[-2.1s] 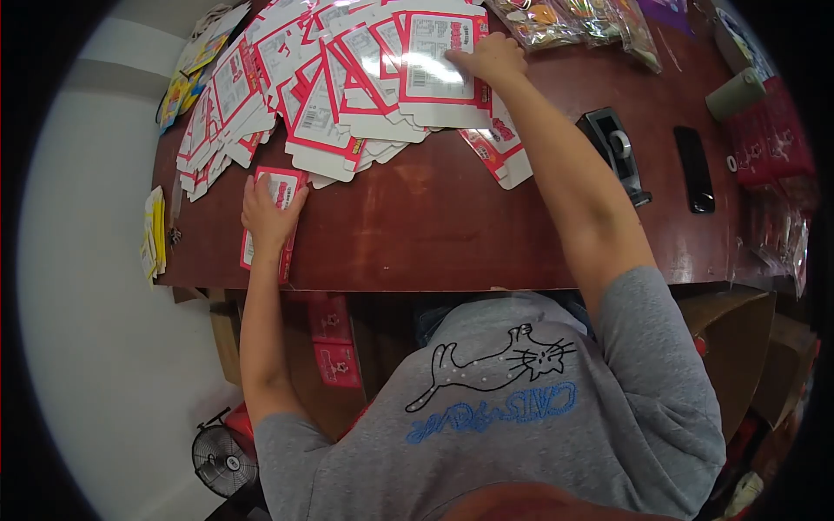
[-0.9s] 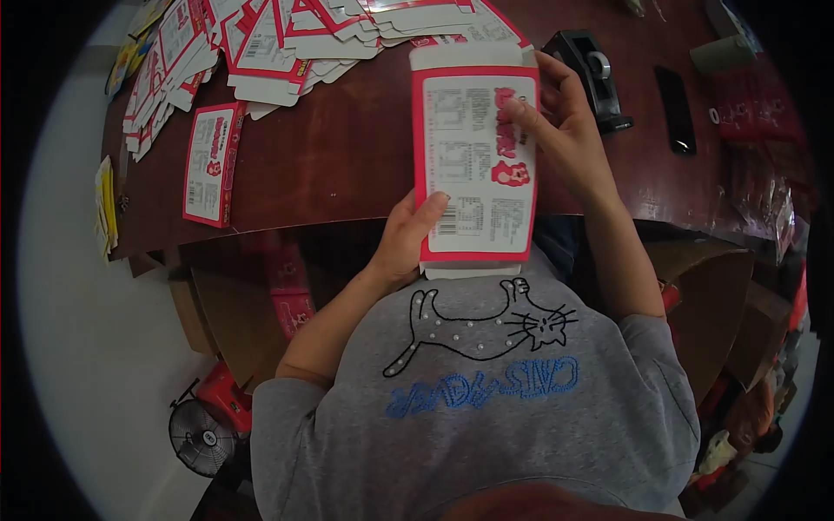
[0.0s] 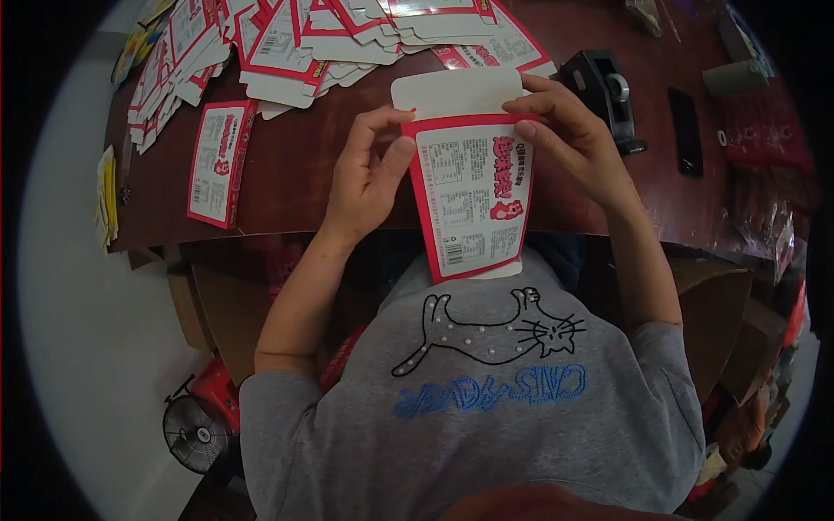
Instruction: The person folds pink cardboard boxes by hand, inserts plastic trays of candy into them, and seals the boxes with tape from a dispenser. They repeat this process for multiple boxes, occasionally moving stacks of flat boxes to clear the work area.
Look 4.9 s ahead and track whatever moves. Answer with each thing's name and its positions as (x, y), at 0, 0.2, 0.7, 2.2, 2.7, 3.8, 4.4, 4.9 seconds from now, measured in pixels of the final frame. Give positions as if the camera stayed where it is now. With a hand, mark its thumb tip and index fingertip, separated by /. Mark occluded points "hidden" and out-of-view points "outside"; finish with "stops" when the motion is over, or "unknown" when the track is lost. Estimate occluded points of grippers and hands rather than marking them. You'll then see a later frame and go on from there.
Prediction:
pink and white cardboard box: (470, 189) (461, 192) (457, 199) (373, 206) (333, 225) (381, 190) (409, 161) (468, 192)
clear plastic candy tray: hidden hidden hidden (417, 87) (416, 102) (549, 162) (517, 102) hidden
left hand: (424, 154)/(402, 104) (397, 126)/(389, 101) (402, 127)/(397, 118) (376, 265)/(367, 164) (362, 277)/(293, 199) (388, 246)/(361, 151) (429, 218)/(395, 118) (452, 181)/(380, 105)
right hand: (516, 136)/(506, 99) (512, 124)/(499, 99) (501, 122)/(486, 98) (425, 54)/(397, 24) (418, 65)/(407, 51) (562, 101)/(563, 90) (574, 94)/(578, 68) (550, 142)/(561, 88)

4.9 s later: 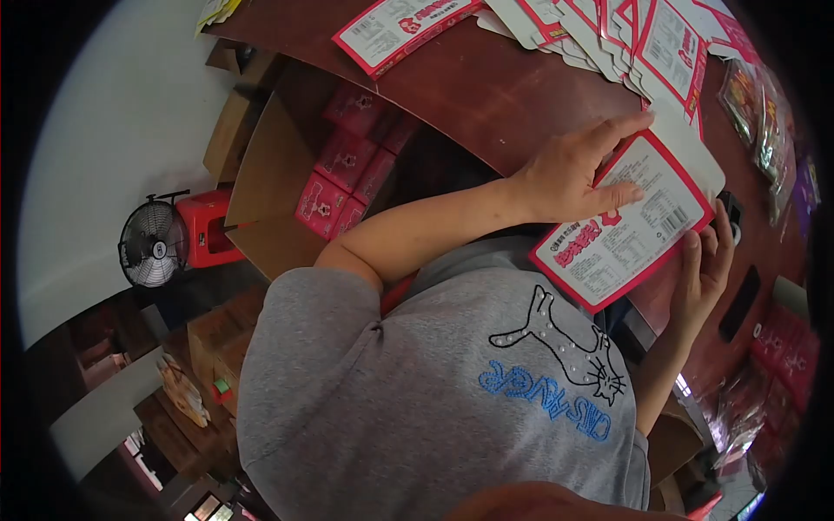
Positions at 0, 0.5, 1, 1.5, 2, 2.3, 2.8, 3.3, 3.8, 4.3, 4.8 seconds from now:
pink and white cardboard box: (623, 219) (610, 241) (641, 261) (613, 192) (615, 211) (609, 209) (623, 182) (609, 196) (608, 198) (602, 189) outside
pink and white cardboard box: hidden hidden (691, 85) (691, 85) (691, 85) (691, 85) (691, 85) (691, 85) (691, 85) (691, 85) (672, 51)
left hand: (632, 203)/(637, 115) (618, 157)/(616, 148) (648, 185)/(651, 175) (626, 220)/(657, 154) (586, 242)/(648, 254) (587, 243)/(645, 254) (631, 201)/(639, 122) (574, 228)/(632, 249) (581, 247)/(646, 245) (585, 245)/(633, 245) outside
right hand: (688, 234)/(716, 209) (671, 225)/(676, 203) (698, 262)/(699, 244) (722, 289)/(719, 282) (682, 292)/(689, 277) (650, 258)/(662, 233) (723, 280)/(721, 277) (706, 298)/(703, 297) (677, 294)/(681, 281) (637, 256)/(655, 245) (674, 57)/(708, 82)

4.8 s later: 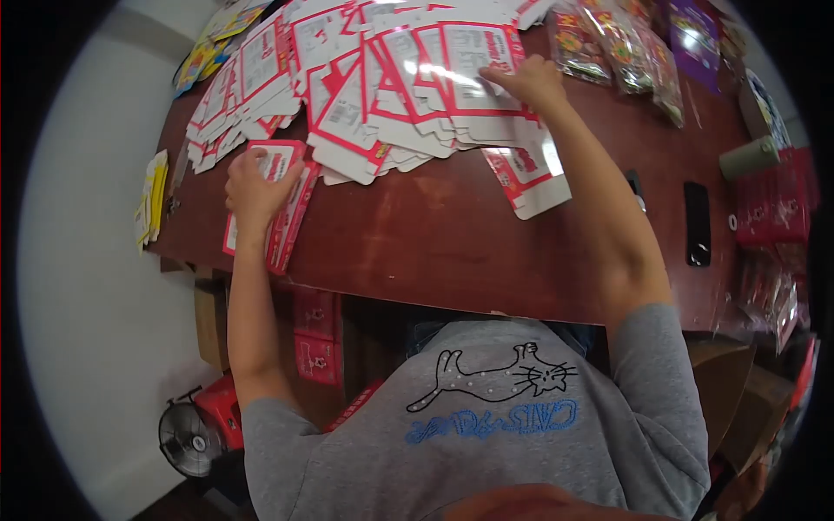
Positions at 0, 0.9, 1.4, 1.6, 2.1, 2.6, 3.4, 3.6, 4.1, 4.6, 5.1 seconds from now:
pink and white cardboard box: (482, 72) (531, 244) (515, 302) (512, 297) (510, 303) (454, 217) (507, 226) (479, 247) (467, 251) (486, 253) (519, 243)
clear plastic candy tray: hidden hidden hidden hidden hidden (656, 67) (648, 138) (620, 203) (614, 201) (590, 207) hidden
left hand: (301, 169)/(266, 153) (508, 236)/(491, 204) (486, 261)/(481, 220) (476, 242)/(474, 217) (483, 230)/(481, 220) (392, 229)/(376, 191) (506, 283)/(498, 184) (495, 293)/(460, 209) (475, 298)/(452, 218) (497, 297)/(464, 222) (532, 294)/(474, 212)
right hand: (486, 77)/(532, 64) (557, 256)/(559, 233) (565, 257)/(559, 233) (565, 250)/(558, 224) (547, 232)/(546, 227) (608, 73)/(623, 35) (644, 141)/(637, 122) (606, 226)/(607, 201) (614, 228)/(608, 205) (637, 228)/(643, 189) (567, 275)/(627, 211)

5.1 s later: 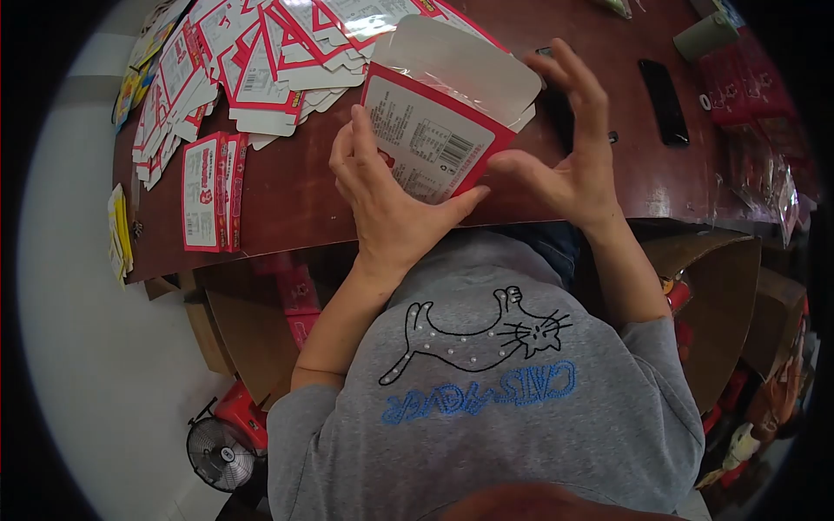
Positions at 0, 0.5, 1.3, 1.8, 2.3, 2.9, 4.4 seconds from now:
pink and white cardboard box: (433, 130) (464, 209) (464, 202) (405, 165) (445, 160) (436, 163) (439, 165)
left hand: (473, 188)/(360, 105) (403, 151)/(392, 120) (409, 143)/(399, 122) (462, 157)/(431, 85) (475, 203)/(520, 142) (460, 209)/(507, 167) (471, 222)/(513, 181)
right hand: (495, 146)/(542, 52) (514, 153)/(502, 122) (552, 161)/(568, 117) (581, 93)/(582, 89) (597, 129)/(596, 124) (526, 163)/(530, 139) (526, 187)/(524, 162)

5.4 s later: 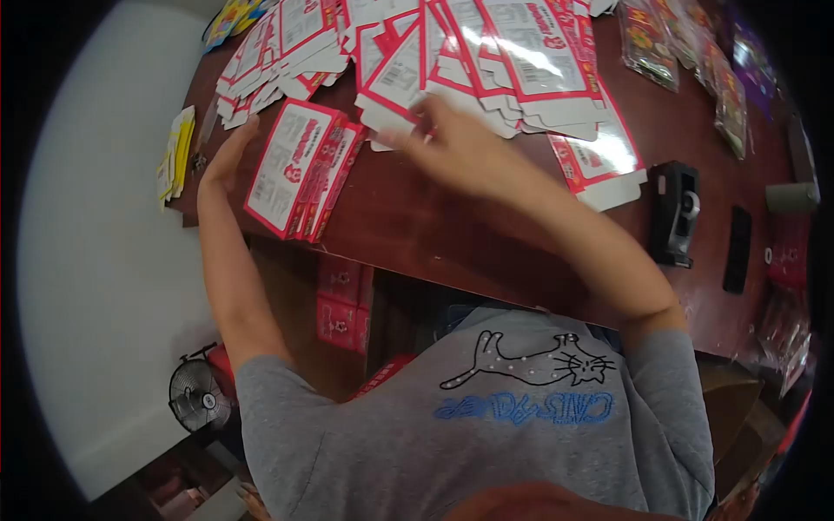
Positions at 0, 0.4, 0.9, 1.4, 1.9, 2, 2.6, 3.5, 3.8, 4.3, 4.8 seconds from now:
pink and white cardboard box: (336, 185) (316, 187) stops
pink and white cardboard box: (322, 181) (304, 183) stops
pink and white cardboard box: (289, 167) (279, 179) stops
pink and white cardboard box: (538, 47) (538, 47) (549, 53) (562, 227) (577, 267) (572, 272) (544, 279) (497, 230) (501, 202) (478, 214) (445, 255)
clear plastic candy tray: hidden hidden hidden hidden hidden hidden hidden (673, 68) (648, 42) (632, 121) (567, 241)
flat pink and white box blank: hidden hidden hidden hidden (566, 137) (566, 137) (566, 137) (563, 132) (515, 131) stops
left hand: (262, 121)/(262, 128) (271, 164)/(279, 159) (330, 101)/(305, 76) (549, 209)/(565, 173) (570, 285)/(562, 263) (565, 290)/(558, 268) (505, 231)/(501, 195) (433, 189)/(420, 179) (460, 240)/(496, 166) (466, 271)/(483, 184) (448, 304)/(438, 230)
right hand: (398, 139)/(428, 110) (304, 212)/(320, 165) (568, 52)/(589, 47) (621, 226)/(618, 205) (625, 266)/(639, 222) (625, 247)/(639, 203) (592, 244)/(588, 215) (635, 126)/(639, 86) (663, 67)/(652, 44) (650, 83)/(646, 67) (529, 194)/(529, 185)

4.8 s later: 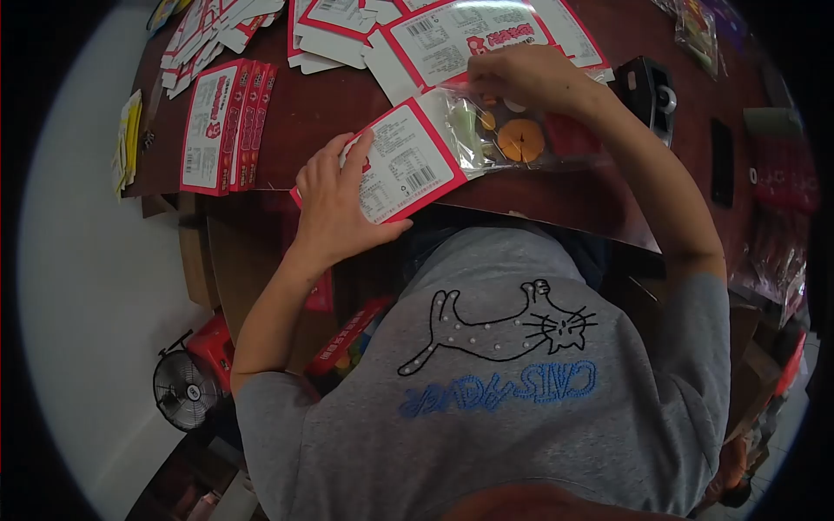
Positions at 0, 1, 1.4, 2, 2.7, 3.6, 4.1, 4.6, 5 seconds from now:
pink and white cardboard box: (387, 167) (496, 127) (527, 199) (513, 205) (571, 203) (528, 160) (512, 160) (481, 124) (508, 130)
left hand: (397, 222)/(372, 133) (505, 196)/(435, 86) (489, 129)/(484, 92) (479, 126)/(478, 112) (560, 113)/(563, 100) (526, 215)/(583, 167) (509, 213)/(564, 183) (483, 87)/(431, 37) (483, 173)/(558, 165)
right hand: (475, 91)/(474, 84) (561, 158)/(613, 92) (594, 163)/(588, 128) (563, 136)/(561, 130) (631, 186)/(649, 148) (656, 186)/(658, 174) (581, 184)/(583, 160) (664, 145)/(656, 144) (660, 174)/(659, 171)

